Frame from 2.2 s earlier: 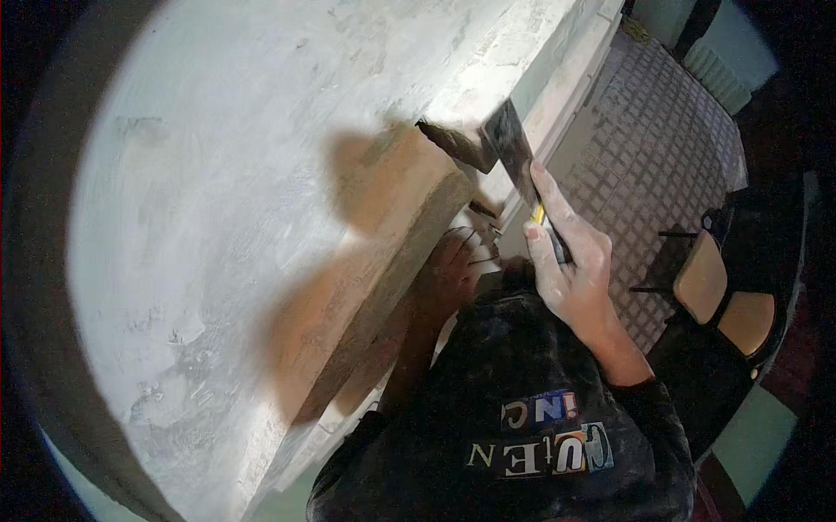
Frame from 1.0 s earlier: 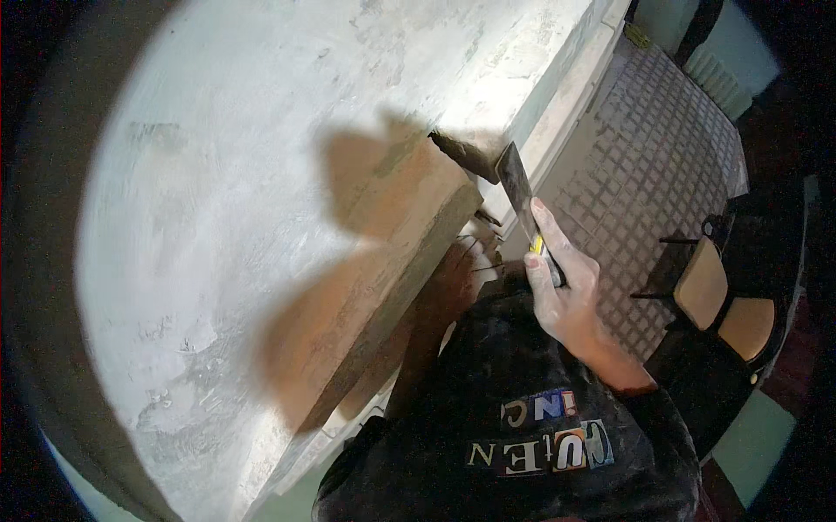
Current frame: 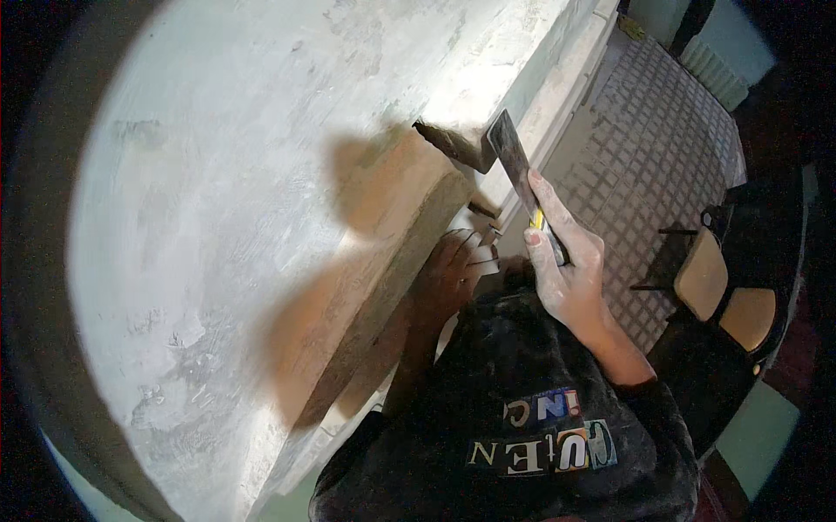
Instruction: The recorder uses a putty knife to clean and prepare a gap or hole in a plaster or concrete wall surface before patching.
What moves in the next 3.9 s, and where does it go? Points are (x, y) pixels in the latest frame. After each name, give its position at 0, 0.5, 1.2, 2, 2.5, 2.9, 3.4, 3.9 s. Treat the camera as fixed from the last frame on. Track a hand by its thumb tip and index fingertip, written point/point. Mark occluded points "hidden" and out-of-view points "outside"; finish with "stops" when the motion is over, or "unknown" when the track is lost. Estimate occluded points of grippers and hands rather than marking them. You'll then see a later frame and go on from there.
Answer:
putty knife with black and yellow handle: (528, 193) (529, 188) (526, 195) (519, 173) (523, 191) (517, 180) (512, 194) (517, 201)
left hand: (466, 272)/(466, 243) (465, 272)/(467, 244) (467, 270)/(469, 260) (465, 272)/(464, 256) (468, 273)/(467, 244) stops

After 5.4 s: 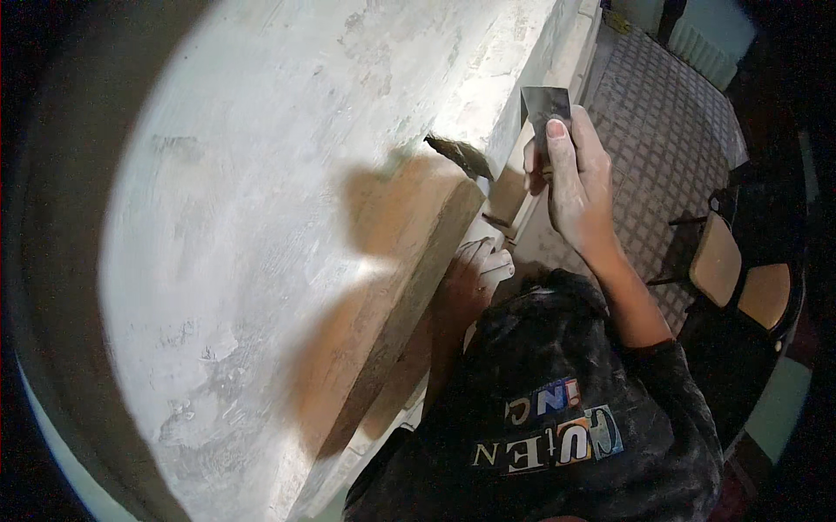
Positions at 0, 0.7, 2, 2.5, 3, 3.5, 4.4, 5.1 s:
putty knife with black and yellow handle: (549, 150) (525, 167) (528, 165) (553, 188) (530, 190) (533, 192) (532, 174) (523, 201)
left hand: (486, 279)/(491, 253) (485, 281)/(488, 264) (482, 280)/(484, 256) (484, 276)/(483, 248) (481, 276)/(481, 247) (494, 280)/(488, 263) (495, 282)/(500, 271) (488, 280)/(479, 249)
right hand: (556, 123)/(535, 123) (517, 120)/(509, 128) (512, 122)/(502, 132) (583, 160)/(549, 138) (520, 192)/(519, 153) (502, 196)/(508, 150) (503, 180)/(509, 134) (493, 199)/(501, 152)

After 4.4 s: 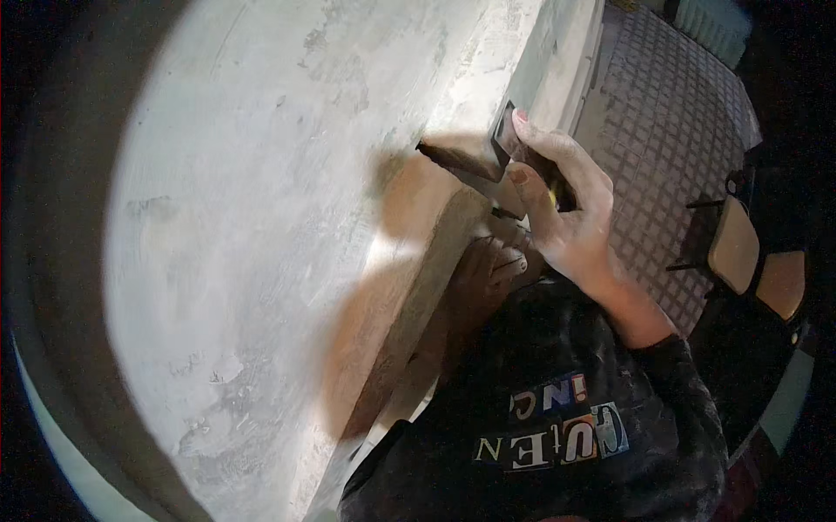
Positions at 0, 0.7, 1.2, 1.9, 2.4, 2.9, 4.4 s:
putty knife with black and yellow handle: (537, 170) (529, 198) (535, 176) (542, 170) (538, 170) (531, 155) (571, 75)
left hand: (509, 275)/(513, 264) (502, 273)/(492, 242) (498, 277)/(496, 250) (510, 273)/(514, 259) (497, 274)/(504, 256) (490, 272)/(496, 252) (503, 267)/(493, 238)
right hand: (508, 177)/(511, 129) (498, 197)/(504, 148) (504, 181)/(506, 130) (516, 170)/(517, 123) (506, 171)/(512, 127) (502, 159)/(505, 113) (569, 61)/(554, 52)

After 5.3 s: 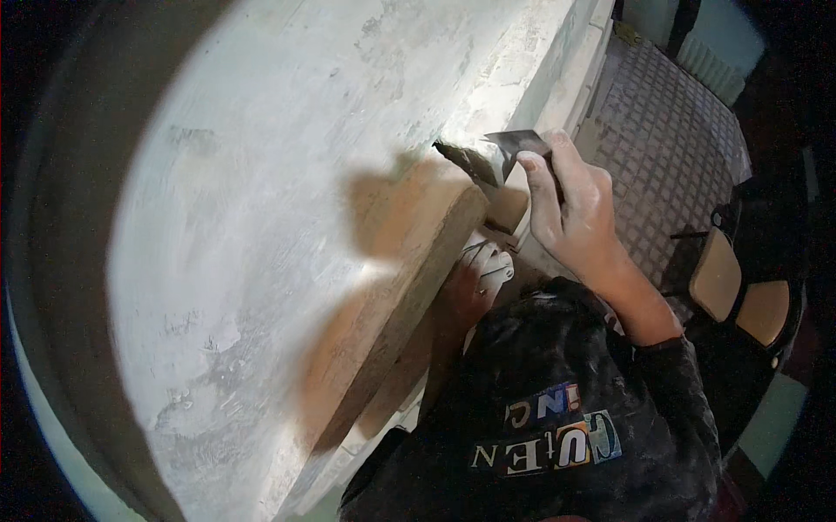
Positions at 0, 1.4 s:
putty knife with black and yellow handle: (543, 172) (517, 198)
right hand: (520, 157)/(526, 149) (576, 218)/(488, 186)

